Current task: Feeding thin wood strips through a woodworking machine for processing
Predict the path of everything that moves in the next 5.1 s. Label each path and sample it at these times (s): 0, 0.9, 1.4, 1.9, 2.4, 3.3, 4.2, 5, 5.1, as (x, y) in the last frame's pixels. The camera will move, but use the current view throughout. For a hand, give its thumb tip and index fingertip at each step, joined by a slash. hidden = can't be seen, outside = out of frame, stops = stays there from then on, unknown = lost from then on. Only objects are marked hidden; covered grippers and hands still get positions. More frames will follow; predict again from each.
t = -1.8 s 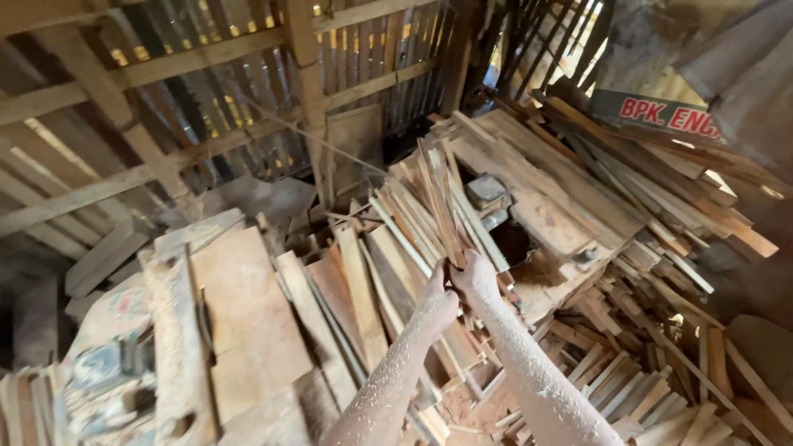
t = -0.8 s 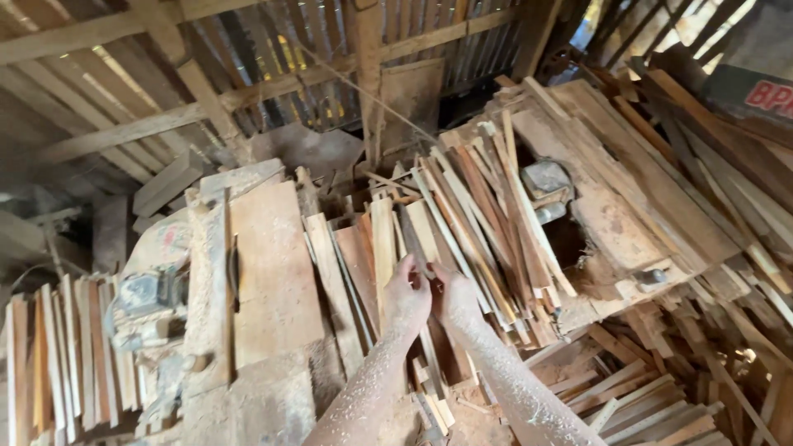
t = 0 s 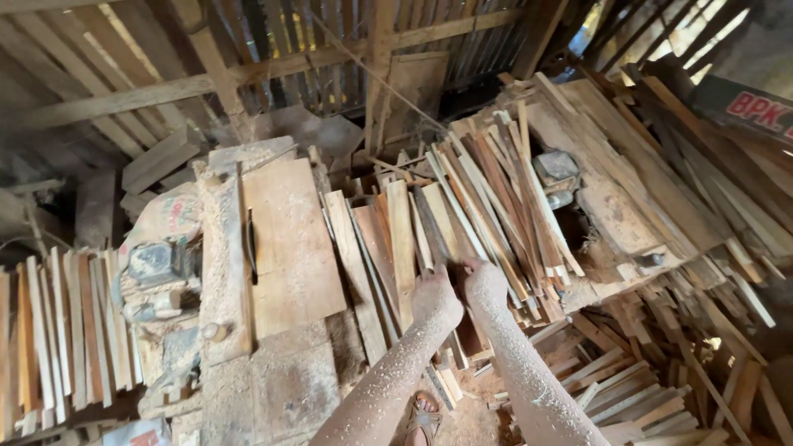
pale yellow plank: (403, 254) (384, 227) (368, 260) (343, 231) stops
long pale yellow plank: (442, 235) (406, 252) (402, 266) (369, 250) (363, 256) (370, 265) stops
brown plank: hidden hidden (422, 251) (416, 238) (414, 241) (413, 247) (429, 239) (442, 237) (444, 238)
few thin reddish and pale strips: hidden hidden hidden hidden (421, 259) (421, 259) (422, 254) (433, 237) (430, 237)
left hand: (450, 296)/(441, 271) (410, 261)/(391, 258) (424, 281)/(399, 282) (387, 280)/(364, 277) (389, 275)/(364, 266) (398, 262)/(395, 275) (402, 282)/(400, 286) (429, 294)/(419, 292) (435, 300)/(422, 296)
right hand: (461, 272)/(459, 269) (414, 277)/(411, 267) (432, 294)/(425, 287) (426, 288)/(433, 277) (418, 283)/(437, 276) (408, 279)/(427, 282) (434, 261)/(444, 263) (456, 261)/(462, 261) (457, 264)/(465, 263)

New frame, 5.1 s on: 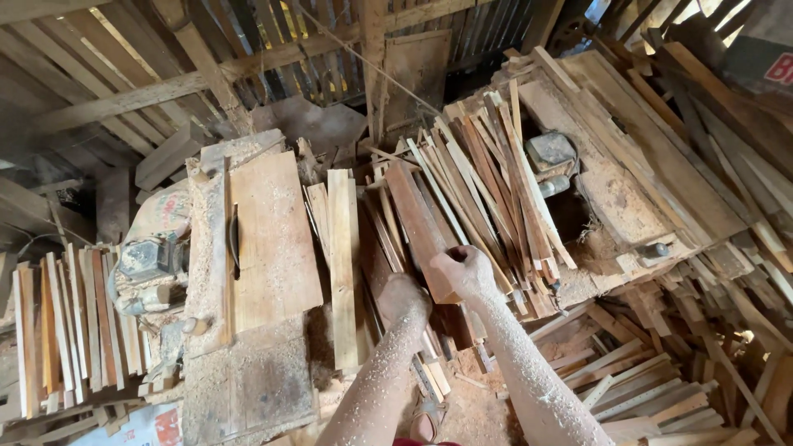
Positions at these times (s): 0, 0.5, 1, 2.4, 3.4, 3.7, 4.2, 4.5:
brown plank: (421, 233) (403, 246) (398, 247) (401, 246) (355, 231) (374, 237) (365, 237) (409, 247)
few thin reddish and pale strips: (390, 235) (363, 250) (374, 248) (495, 209) stops
tan plank with grey streak: (419, 247) (419, 247) (419, 247) (419, 247) (419, 247) (419, 247) (426, 239) (381, 231)
left hand: (417, 296)/(404, 292) (395, 300)/(383, 296) (410, 312)/(394, 298) (409, 290)/(399, 281) (386, 303)/(361, 256) (391, 299)/(371, 254) (395, 287)/(369, 264) (373, 268)/(366, 262)
right hand: (433, 260)/(444, 258) (406, 290)/(431, 276) (410, 275)/(425, 265) (396, 272)/(414, 281) (400, 282)/(393, 277) (413, 287)/(412, 277) (454, 297)/(465, 280) (416, 296)/(411, 275)

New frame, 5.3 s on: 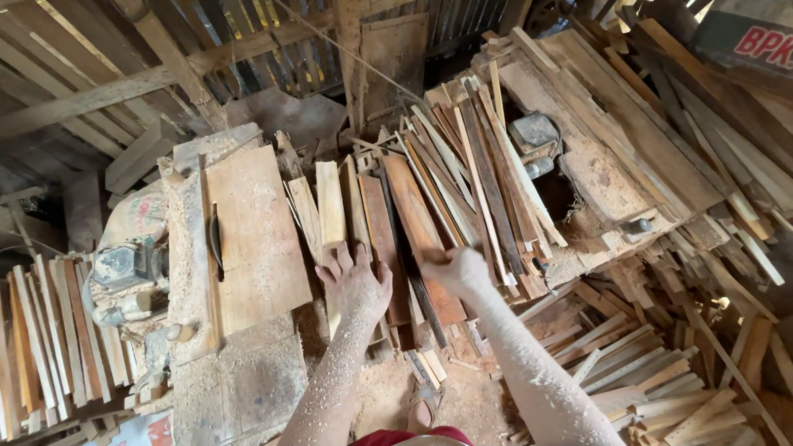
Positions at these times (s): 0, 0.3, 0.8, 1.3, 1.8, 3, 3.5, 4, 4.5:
orange plank: (420, 235) (420, 235) (414, 224) (409, 229) (368, 230) (364, 202) stops
reddish-brown dusty plank: hidden (465, 280) (440, 276) (443, 264) (402, 211) (358, 239) stops
wide dark red plank: hidden hidden hidden hidden (441, 230) (423, 227) (357, 235) (361, 237) (363, 234)
left hand: (385, 269)/(360, 250) (392, 273)/(362, 251) (421, 268)/(383, 249) (434, 271)/(394, 264) (359, 286)/(341, 255) (439, 271)/(433, 277) (377, 277)/(348, 263) (381, 279)/(349, 263) (380, 273)/(354, 263)
right hand: (417, 271)/(439, 274) (431, 248)/(448, 265) (442, 307)/(441, 319) (447, 300)/(450, 299) (433, 293)/(425, 289) (464, 311)/(456, 339) (473, 302)/(472, 301) (475, 289)/(476, 295) (460, 323)/(465, 326)

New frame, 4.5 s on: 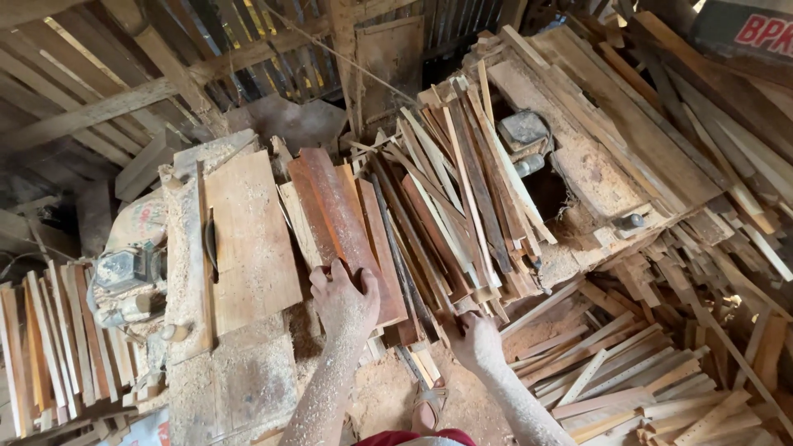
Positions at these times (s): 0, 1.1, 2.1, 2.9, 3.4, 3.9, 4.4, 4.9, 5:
large bundle of thin wood strips: (488, 180) (486, 171) (468, 148) (470, 148) (479, 157) (484, 145) (605, 107) (696, 111) (719, 102)
left hand: (362, 271)/(337, 262) (492, 233)/(459, 232) (498, 192)/(451, 217) (514, 201)/(455, 205) (563, 177)/(512, 184) (523, 199)/(498, 192) (663, 185)/(610, 174) (732, 166)/(687, 151) (758, 150)/(702, 137)
right hand: (446, 320)/(452, 323) (548, 270)/(550, 249) (476, 240)/(499, 196) (472, 241)/(497, 210) (486, 221)/(490, 213) (524, 228)/(512, 198) (681, 205)/(666, 166) (759, 171)/(743, 159) (785, 142)/(765, 156)

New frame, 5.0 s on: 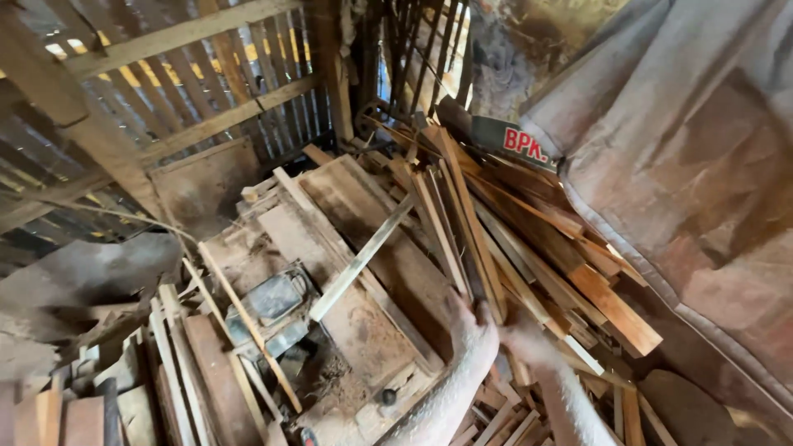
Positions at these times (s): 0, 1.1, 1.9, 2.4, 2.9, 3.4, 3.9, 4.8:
large bundle of thin wood strips: (461, 242) (479, 253) stops
pale wooden stick: (362, 258) (391, 239) (478, 241) stops
pair of thin light wood strips: (250, 327) (250, 327) (245, 320) (198, 345) (357, 248) hidden hidden hidden
handful of thin pale wood strips: (176, 369) (176, 369) (176, 369) (176, 369) (176, 369) (176, 369) (176, 369) (162, 387)
left hand: (485, 302)/(445, 285) (381, 303)/(384, 294) (244, 413)/(209, 419) (231, 435)/(208, 428) (394, 320)/(389, 301) (389, 324)/(389, 312) outside/(179, 445) outside
right hand: (475, 318)/(482, 316) (379, 235)/(381, 240) (275, 393)/(280, 386) (257, 400)/(268, 400) (398, 335)/(409, 325) (408, 320)/(415, 313) outside outside

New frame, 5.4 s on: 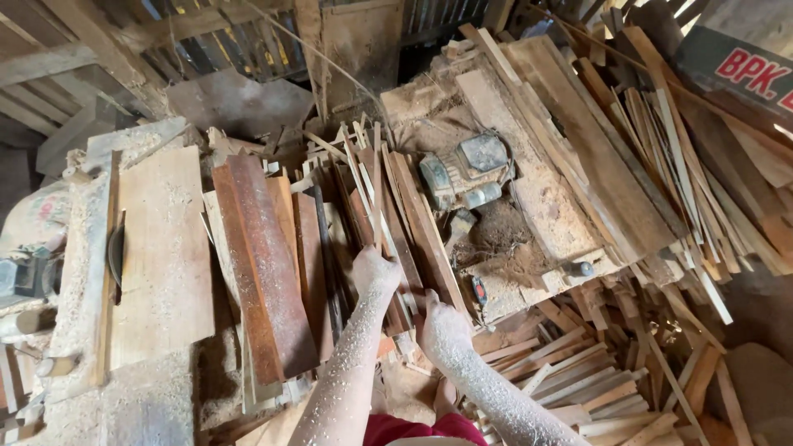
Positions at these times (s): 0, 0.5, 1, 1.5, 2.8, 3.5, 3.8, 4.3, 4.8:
handful of thin pale wood strips: (374, 204) (366, 205) (349, 224) (380, 205) (359, 222) (404, 176) (562, 143) (659, 147) (659, 147)
left hand: (389, 254)/(383, 258) (385, 266)/(372, 267) (379, 275)/(369, 278) (422, 269)/(382, 271) (393, 283)/(383, 292) (460, 259)/(474, 258) (614, 228)/(604, 220) (733, 195)/(692, 189) (452, 237)/(443, 233)
right hand: (419, 313)/(431, 301) (400, 299)/(404, 298) (387, 307)/(384, 303) (423, 324)/(416, 312) (420, 306)/(425, 303) (481, 283)/(474, 257) (651, 241)/(648, 214) (722, 198)/(713, 196) (477, 265)/(474, 251)

